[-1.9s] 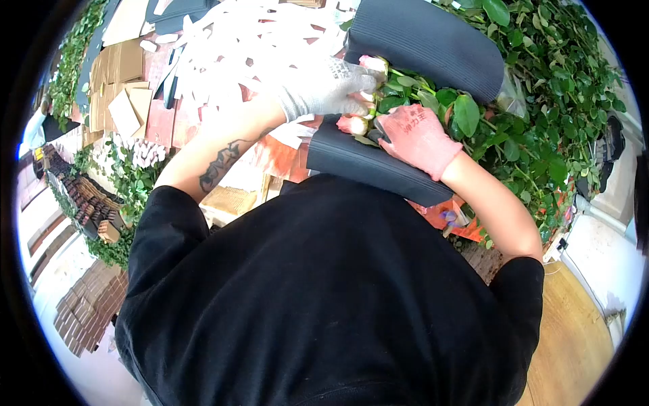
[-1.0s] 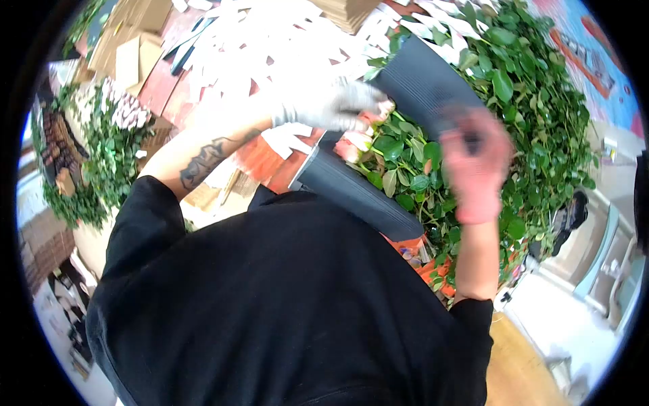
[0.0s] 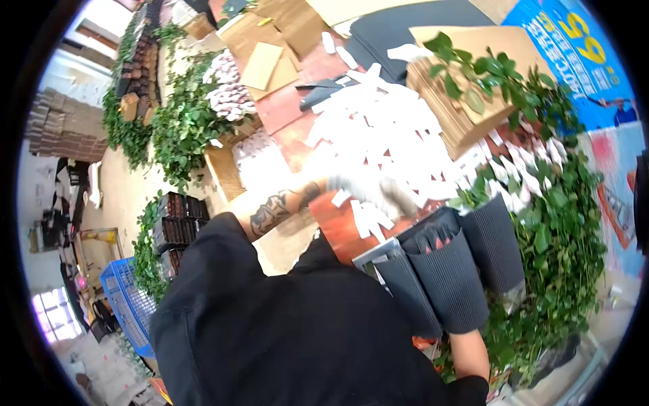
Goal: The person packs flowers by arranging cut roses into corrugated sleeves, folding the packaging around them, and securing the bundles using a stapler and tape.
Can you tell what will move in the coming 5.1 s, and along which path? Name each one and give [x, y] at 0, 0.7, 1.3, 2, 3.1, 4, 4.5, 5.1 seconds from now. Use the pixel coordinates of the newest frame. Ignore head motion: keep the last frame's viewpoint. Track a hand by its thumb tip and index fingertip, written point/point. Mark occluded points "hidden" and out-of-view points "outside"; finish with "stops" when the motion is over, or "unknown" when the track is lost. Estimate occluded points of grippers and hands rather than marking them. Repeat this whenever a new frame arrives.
black wrapping sheet: [446, 276] [445, 282] [447, 268] [433, 277] [447, 282] stops
small brown cardboard piece: [262, 66] [305, 76] [471, 241] [452, 275] [448, 258] stops
small bunch of netted roses: hidden hidden hidden hidden [576, 247] [562, 212] [555, 236] hidden
left hand: [394, 219]/[411, 212] [322, 97]/[301, 67] [423, 251]/[432, 247] [409, 302]/[415, 281] [403, 298]/[415, 276] [426, 294]/[425, 269] [445, 294]/[449, 274] [452, 314]/[465, 294]
right hand: [427, 268]/[434, 250] [426, 267]/[436, 248] [438, 281]/[452, 262] [462, 274]/[464, 267] [528, 252]/[534, 242] [528, 222]/[540, 207] [550, 238]/[555, 233] unknown

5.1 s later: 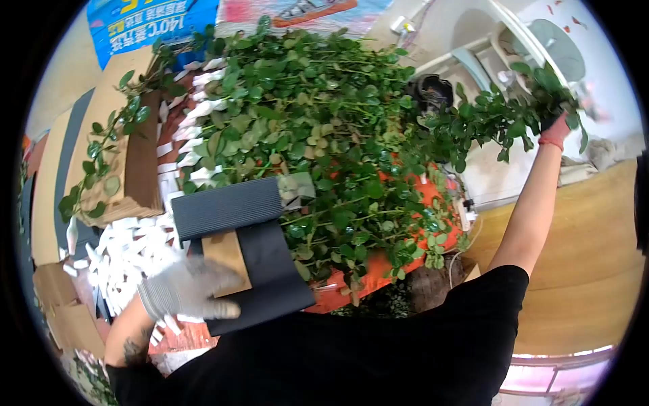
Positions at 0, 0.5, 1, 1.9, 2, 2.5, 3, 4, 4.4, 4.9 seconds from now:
small bunch of netted roses: [517, 112] [491, 63] [230, 92] [230, 92] [230, 92] [230, 92] hidden hidden hidden hidden
leafy rose stem: hidden hidden hidden [262, 47] [261, 49] [269, 44] [307, 11] [283, 65] [339, 53] [536, 292]
left hand: [235, 314]/[236, 280] [241, 318]/[240, 298] [236, 309]/[237, 295] [234, 303]/[236, 287] [233, 302]/[235, 286] [232, 300]/[237, 285] [238, 312]/[241, 290] [213, 116]/[210, 93] [223, 121]/[216, 117] [215, 119]/[216, 120]
right hand: [558, 97]/[561, 89] [480, 67]/[484, 62] [227, 118]/[224, 94] [266, 55]/[273, 34] [271, 59]/[278, 40] [287, 50]/[284, 47] [322, 41]/[327, 35] [305, 81]/[297, 70] [361, 65]/[363, 65] [531, 291]/[538, 286]

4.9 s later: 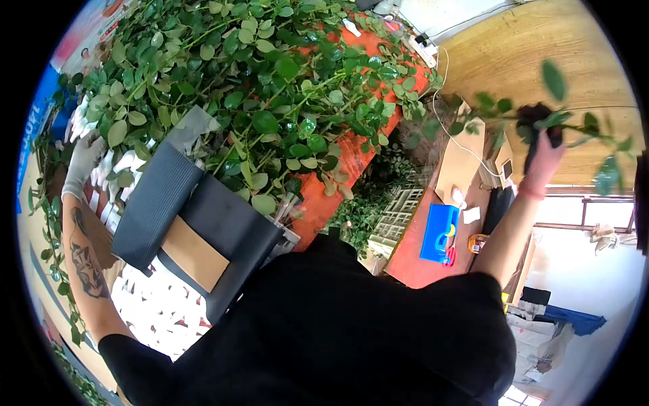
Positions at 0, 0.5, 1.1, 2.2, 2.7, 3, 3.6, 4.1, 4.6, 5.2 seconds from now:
bunch of pink roses: hidden [112, 75] [101, 19] [84, 79] [88, 53] [81, 71] hidden hidden hidden hidden
left hand: [102, 139]/[105, 138] [64, 114]/[79, 99] [110, 160]/[97, 147] unknown
right hand: [542, 123]/[547, 116] [329, 55]/[317, 7] unknown

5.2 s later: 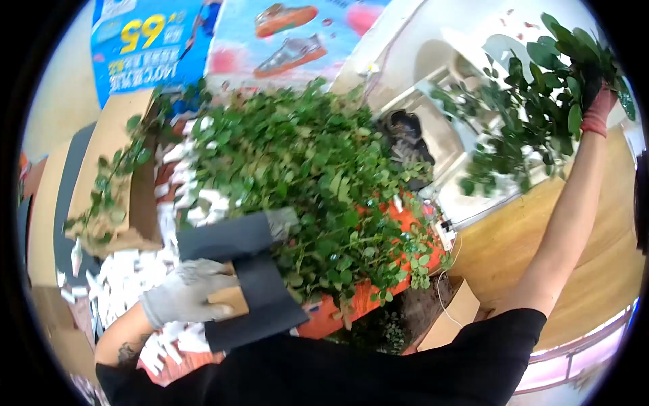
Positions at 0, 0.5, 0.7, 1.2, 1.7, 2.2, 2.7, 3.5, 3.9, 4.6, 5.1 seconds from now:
bunch of pink roses: [548, 101] [284, 268] [266, 281] [252, 280] [252, 280] [252, 283] [250, 281] [257, 286] [248, 282] [252, 281] [252, 279]
left hand: [231, 313]/[234, 284] [244, 338]/[230, 327] [244, 338]/[231, 328] [207, 322]/[206, 310] [211, 305]/[210, 289] [212, 307]/[206, 276] [209, 307]/[204, 285] [220, 312]/[212, 285] [209, 311]/[205, 295] [213, 317]/[211, 307] [211, 334]/[203, 306]
right hand: [587, 73]/[593, 67] [284, 267]/[267, 246] [257, 280]/[246, 265] [262, 295]/[245, 267] [268, 300]/[256, 281] [261, 273]/[253, 251] [263, 268]/[254, 248] [277, 275]/[266, 247] [247, 314]/[234, 301] [250, 310]/[234, 301] [244, 310]/[238, 303]

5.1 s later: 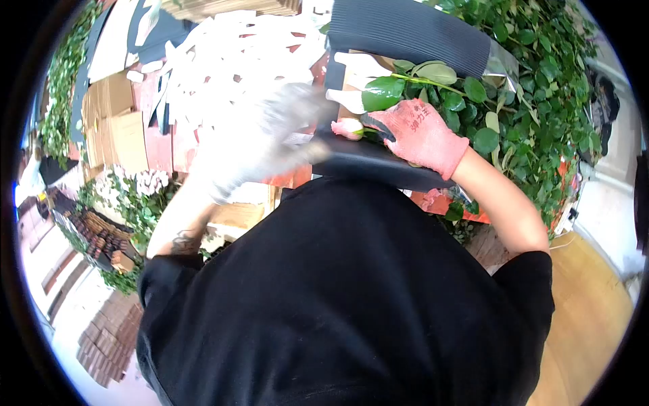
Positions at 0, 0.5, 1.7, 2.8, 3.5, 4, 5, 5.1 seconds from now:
bunch of pink roses: [416, 101] [416, 107] [431, 113] [416, 101] [416, 110] [440, 126] [414, 121] [414, 122]
white foam bud net: hidden hidden [379, 81] [358, 92] hidden hidden hidden hidden
white foam bud net: [361, 64] [361, 64] [361, 64] [361, 64] [355, 64] [532, 42] [361, 70] [359, 73]
left hand: [320, 147]/[332, 101] [357, 168]/[365, 136] [259, 87]/[261, 77] [342, 92]/[344, 81] [379, 150]/[365, 102] [380, 150]/[363, 107] [379, 152]/[363, 108] [376, 148]/[366, 106]
right hand: [383, 135]/[380, 121] [374, 110]/[375, 87] [391, 122]/[377, 101] [395, 107]/[383, 87] [393, 96]/[390, 65] [554, 100]/[566, 68] [398, 94]/[390, 65] [398, 92]/[389, 66]

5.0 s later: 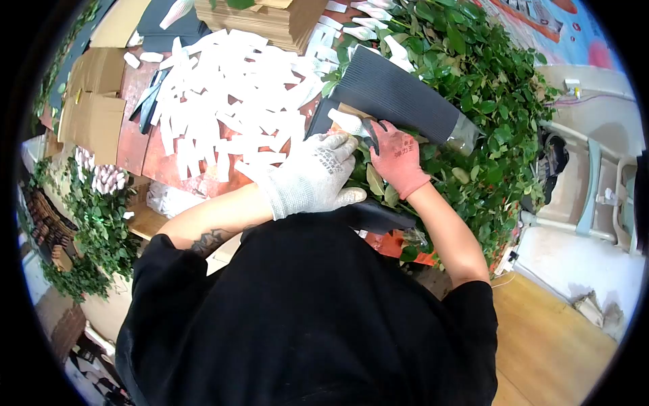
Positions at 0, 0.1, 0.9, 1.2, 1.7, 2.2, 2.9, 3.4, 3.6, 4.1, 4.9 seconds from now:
single netted rose: hidden hidden hidden hidden [467, 15] [483, 25] [625, 215] hidden [573, 82] [613, 188] [397, 139]
white foam bud net: [347, 122] [344, 124] [275, 84] hidden hidden hidden hidden hidden hidden hidden hidden
left hand: [359, 194]/[349, 155] [356, 190]/[352, 154] [267, 102]/[270, 91] [357, 159]/[370, 128] [364, 171]/[365, 129] [360, 174]/[364, 127] [355, 173]/[361, 129] [359, 170]/[362, 129] [357, 170]/[361, 129] [351, 169]/[365, 127] [349, 179]/[352, 140]
right hand: [374, 148]/[373, 122] [374, 146]/[372, 122] [378, 140]/[370, 122] [376, 142]/[372, 128] [469, 25]/[476, 4] [493, 18]/[486, 9] unknown

